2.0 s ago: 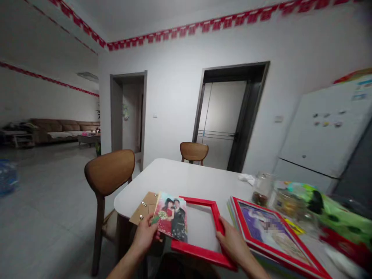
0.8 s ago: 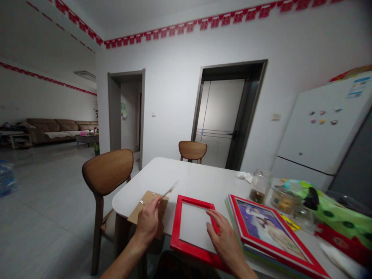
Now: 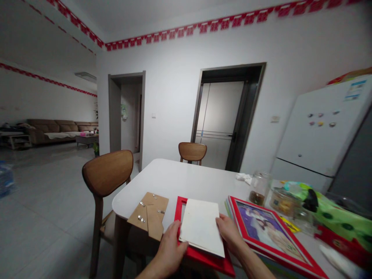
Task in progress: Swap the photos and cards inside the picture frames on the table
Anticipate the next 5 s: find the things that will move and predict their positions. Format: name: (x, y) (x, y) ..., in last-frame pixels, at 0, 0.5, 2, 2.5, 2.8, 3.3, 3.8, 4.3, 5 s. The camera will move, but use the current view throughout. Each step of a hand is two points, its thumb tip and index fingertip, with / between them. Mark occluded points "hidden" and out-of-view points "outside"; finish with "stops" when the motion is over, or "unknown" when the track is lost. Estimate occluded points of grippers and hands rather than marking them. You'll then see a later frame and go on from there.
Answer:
red picture frame: (201, 234) (200, 230) (199, 227) (199, 227) (197, 224) (191, 220) (190, 221) (191, 222) (191, 226)
brown backing board with clips: (149, 215) (149, 215) (159, 213) (199, 226) (199, 225) (192, 220) (191, 220) (192, 220) (190, 225)
left hand: (183, 243)/(181, 222) (187, 252)/(188, 236) (160, 226)/(163, 220) (200, 248)/(198, 229) (196, 245)/(195, 232) (188, 240)/(190, 241) (189, 256)/(187, 230) (187, 255)/(186, 232) (186, 259)/(186, 234)
right hand: (216, 219)/(207, 215) (210, 216)/(206, 216) (171, 227)/(167, 220) (221, 245)/(215, 234) (214, 247)/(210, 234) (206, 237)/(199, 230) (193, 242)/(187, 240) (193, 255)/(188, 245) (203, 224)/(201, 222)

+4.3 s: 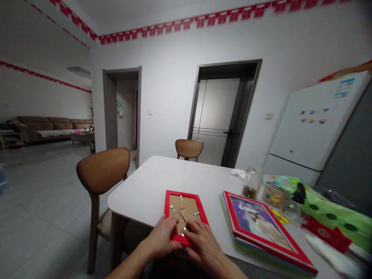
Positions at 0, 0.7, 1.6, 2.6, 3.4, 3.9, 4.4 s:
red picture frame: (185, 216) (186, 220) (186, 221) (183, 230) (185, 224) (225, 195) (263, 220)
photo of couple in red dress and dark suit: hidden hidden hidden hidden hidden (225, 192) (263, 218)
brown backing board with clips: (185, 215) (186, 219) (185, 220) (184, 230) (186, 224) hidden hidden
left hand: (182, 248)/(181, 226) (181, 251)/(181, 228) (182, 256)/(180, 239) (179, 271)/(178, 251) (185, 259)/(189, 233) (224, 201)/(209, 185) (247, 233)/(243, 222)
right hand: (187, 248)/(183, 239) (197, 218)/(196, 217) (176, 214)/(172, 215) (182, 203)/(184, 206) (201, 199)/(198, 196) (240, 205)/(237, 197) (286, 222)/(277, 214)

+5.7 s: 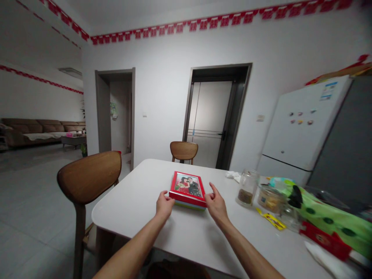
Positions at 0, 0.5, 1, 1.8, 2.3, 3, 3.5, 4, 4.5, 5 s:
red picture frame: (188, 187) (185, 188) (185, 188) (185, 199) (199, 238) (192, 254) (190, 251) stops
photo of couple in red dress and dark suit: (188, 185) (191, 182) (191, 182) (187, 197) hidden hidden hidden hidden hidden hidden
brown backing board with clips: hidden hidden hidden hidden (200, 236) (193, 253) (190, 249) stops
red frame with purple wedding photo: (187, 201) (187, 191) stops
left hand: (178, 200)/(172, 187) (206, 190)/(195, 164) (184, 168)/(194, 194) (182, 201)/(184, 204) (202, 269)/(209, 251) outside outside/(180, 266) outside/(180, 256) outside/(180, 255) outside/(181, 254)
right hand: (208, 195)/(212, 185) (206, 189)/(211, 165) (212, 173)/(206, 195) (184, 215)/(180, 206) (225, 222)/(210, 211) (217, 253)/(211, 239) (197, 277)/(188, 266) (184, 248)/(180, 244) (181, 226)/(181, 224) (185, 226)/(183, 216)

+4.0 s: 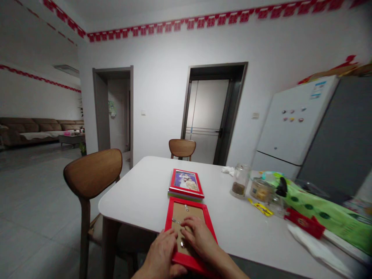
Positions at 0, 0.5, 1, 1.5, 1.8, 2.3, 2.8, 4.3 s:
red picture frame: (189, 232) (189, 232) (190, 232) (187, 227) (189, 229) (190, 227) (197, 230) (203, 234)
photo of couple in red dress and dark suit: hidden hidden hidden hidden hidden (190, 225) (198, 229) (176, 225)
brown backing board with clips: (189, 229) (188, 231) (189, 230) (187, 224) (188, 221) (154, 212) (148, 217) (146, 215)
left hand: (182, 277)/(180, 237) (183, 278)/(180, 236) (184, 275)/(181, 235) (181, 264)/(181, 235) (181, 245)/(177, 221) (143, 213)/(144, 205) (144, 220)/(143, 206) (172, 258)/(182, 235)
right hand: (184, 229)/(180, 227) (180, 213)/(180, 212) (184, 213)/(182, 205) (194, 231)/(191, 221) (196, 224)/(193, 215) (202, 222)/(203, 212) (216, 228)/(212, 229) (225, 231)/(224, 225)

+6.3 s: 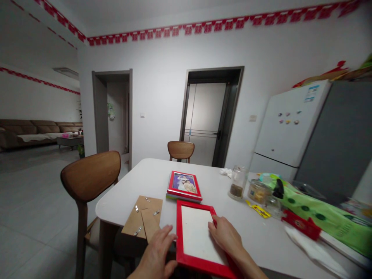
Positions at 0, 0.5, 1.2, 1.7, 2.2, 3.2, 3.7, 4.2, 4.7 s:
red picture frame: (201, 236) (201, 236) (201, 236) (196, 229) (194, 233) (193, 233) (195, 236) (193, 237) (194, 243)
brown backing board with clips: (144, 218) (150, 214) (202, 232) (196, 228) (194, 231) (192, 232) (194, 235) (193, 235) (193, 242)
left hand: (168, 263)/(175, 237) (136, 232)/(142, 218) (196, 260)/(196, 237) (191, 271)/(191, 245) (189, 276)/(189, 252) (188, 273)/(186, 243) (188, 275)/(186, 243) outside/(187, 246) outside/(189, 253)
right hand: (211, 222)/(211, 219) (154, 233)/(157, 221) (219, 254)/(215, 242) (210, 247)/(206, 237) (206, 251)/(205, 241) (203, 241)/(199, 227) (203, 231)/(203, 237) (181, 232)/(178, 232) (188, 212)/(189, 216)

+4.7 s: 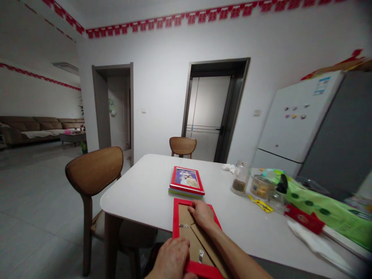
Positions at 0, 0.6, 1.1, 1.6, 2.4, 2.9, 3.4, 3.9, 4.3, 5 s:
red picture frame: (196, 235) (199, 236) (204, 231) (200, 238) (220, 211) (250, 222) (244, 218) stops
photo of couple in red dress and dark suit: hidden hidden hidden hidden hidden (251, 220) (245, 217) stops
brown backing board with clips: (196, 234) (200, 236) (202, 230) (198, 237) hidden hidden hidden hidden hidden hidden
red frame with purple wedding photo: (187, 179) (187, 179) (187, 179) (187, 179) (187, 179) (187, 179) (187, 179) (186, 177) (186, 188) (196, 226)
left hand: outside/(191, 245) (211, 272)/(211, 257) (209, 270)/(212, 242) (212, 267)/(214, 262) (218, 241)/(217, 231) (237, 238)/(227, 214) (233, 236)/(227, 218) (189, 204)/(183, 195) (184, 191)/(185, 192) (206, 254)/(211, 245)
right hand: (191, 206)/(192, 209) (213, 203)/(210, 207) (225, 211)/(220, 211) (195, 209)/(196, 211) unknown

